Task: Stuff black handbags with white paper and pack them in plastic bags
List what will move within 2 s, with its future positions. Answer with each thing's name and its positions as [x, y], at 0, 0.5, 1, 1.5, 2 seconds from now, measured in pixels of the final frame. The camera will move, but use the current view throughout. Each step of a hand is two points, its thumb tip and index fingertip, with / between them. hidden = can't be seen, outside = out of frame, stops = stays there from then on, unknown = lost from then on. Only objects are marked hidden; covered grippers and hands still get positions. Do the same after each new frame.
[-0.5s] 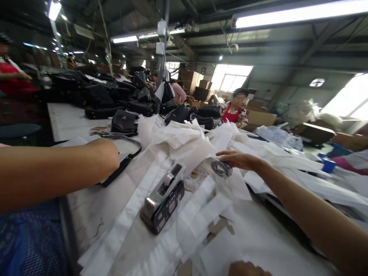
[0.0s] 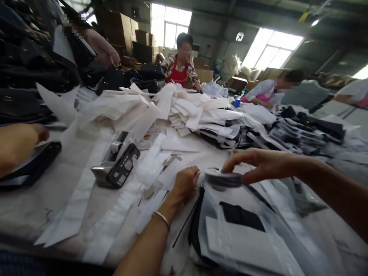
coiled strap in clear wrap: [223, 179] [221, 200] [174, 169] [171, 173] [171, 173]
black handbag wrapped in white paper: [241, 234] [241, 234] [241, 234] [241, 234] [248, 242]
left hand: [198, 173]/[199, 175] [196, 174]/[197, 176] [196, 177]/[199, 175] [196, 190]/[199, 191] [216, 197]/[200, 199]
right hand: [240, 182]/[223, 173] [231, 217]/[224, 201] [209, 186]/[199, 164] unknown

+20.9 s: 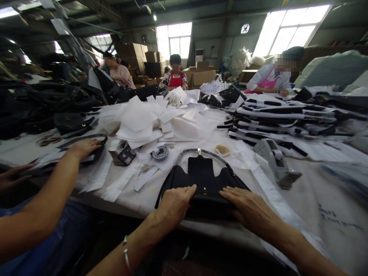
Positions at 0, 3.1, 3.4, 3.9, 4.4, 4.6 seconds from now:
black handbag with gold clasp: [202, 190] [208, 178] [208, 178] [209, 192] [205, 192] [208, 193]
white paper sheet: hidden [186, 134] [193, 120] [204, 173] [202, 175] [204, 169]
left hand: [187, 203]/[196, 189] [184, 132]/[182, 131] [185, 115]/[186, 114] [190, 198]/[202, 200] [204, 205]/[207, 196] [201, 193]/[205, 196]
right hand: [234, 208]/[219, 194] [199, 193]/[194, 185] [199, 206]/[194, 184] [205, 197]/[201, 198] [201, 199]/[200, 195] [200, 200]/[199, 187]

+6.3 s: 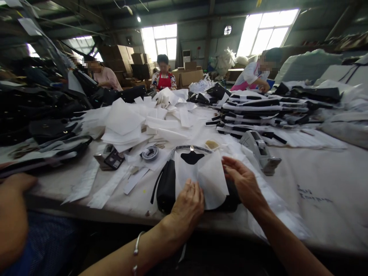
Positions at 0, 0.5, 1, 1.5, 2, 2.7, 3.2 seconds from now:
left hand: [200, 200]/[202, 188] [195, 200]/[195, 193] [174, 186]/[174, 182] [195, 182]/[195, 180] [197, 197]/[195, 185] [193, 193]/[193, 190] [193, 195]/[192, 195]
right hand: [227, 166]/[222, 159] [193, 178]/[186, 176] [187, 186]/[187, 175] [191, 187]/[187, 174] [202, 173]/[203, 173] [197, 190]/[198, 195] [195, 190]/[195, 192]

